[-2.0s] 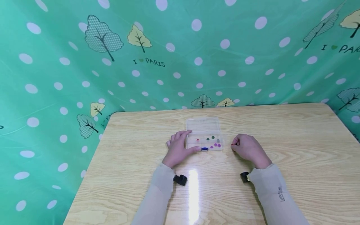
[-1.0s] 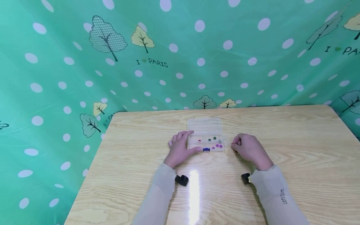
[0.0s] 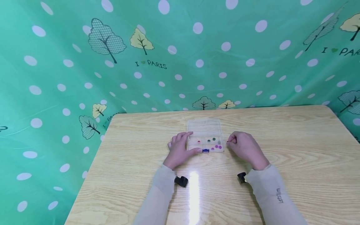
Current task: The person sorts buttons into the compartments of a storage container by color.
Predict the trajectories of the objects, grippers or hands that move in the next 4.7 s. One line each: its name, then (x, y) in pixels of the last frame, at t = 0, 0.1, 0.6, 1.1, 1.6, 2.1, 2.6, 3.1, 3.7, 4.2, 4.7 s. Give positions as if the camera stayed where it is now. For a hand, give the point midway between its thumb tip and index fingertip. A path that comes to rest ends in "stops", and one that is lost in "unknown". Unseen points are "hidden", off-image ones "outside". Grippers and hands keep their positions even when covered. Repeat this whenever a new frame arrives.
small red button: (228, 142) (227, 141) (222, 139) (217, 139) (212, 139) (208, 139) (204, 138) (201, 139) (200, 140) (200, 141) (201, 143)
right hand: (228, 144) (227, 144) (222, 142) (216, 142) (211, 142) (207, 141) (203, 141) stops

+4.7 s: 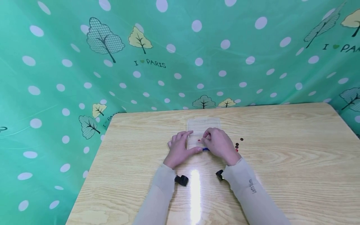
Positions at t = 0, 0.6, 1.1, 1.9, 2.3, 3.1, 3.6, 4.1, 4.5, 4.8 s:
right hand: (202, 140) (210, 139) (216, 140) (228, 140) (231, 142) (234, 147) (235, 150) (235, 152) stops

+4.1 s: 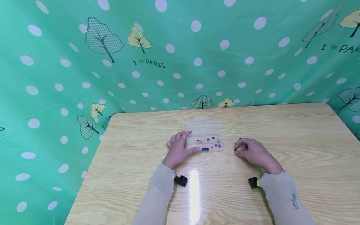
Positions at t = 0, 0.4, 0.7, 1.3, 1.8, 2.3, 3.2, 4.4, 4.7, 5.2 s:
small red button: (236, 150) (236, 150) (236, 150) (236, 150) (236, 149) (235, 148) (236, 146) (231, 142) (229, 141) (225, 138)
right hand: (234, 152) (234, 153) (234, 153) (233, 152) (234, 151) (234, 152) (235, 148) (231, 143) (229, 142) (225, 140)

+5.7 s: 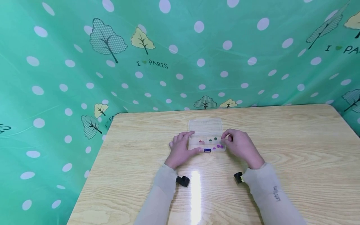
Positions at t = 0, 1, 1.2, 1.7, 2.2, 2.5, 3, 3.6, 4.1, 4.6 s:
small red button: (222, 139) (214, 138) (213, 138) (207, 137) (203, 136) (202, 136) (202, 136) (202, 137) stops
right hand: (222, 141) (212, 140) (211, 140) (206, 139) (202, 138) (201, 138) (200, 139) (200, 139) (201, 138) (203, 137)

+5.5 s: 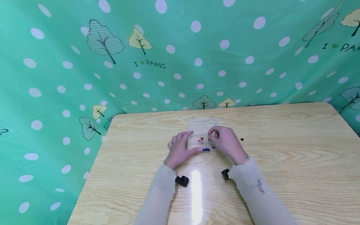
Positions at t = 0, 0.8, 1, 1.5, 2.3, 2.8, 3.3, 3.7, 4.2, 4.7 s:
right hand: (207, 137) (216, 137) (216, 137) (222, 135) (232, 132) (237, 132) (239, 135) (241, 137) stops

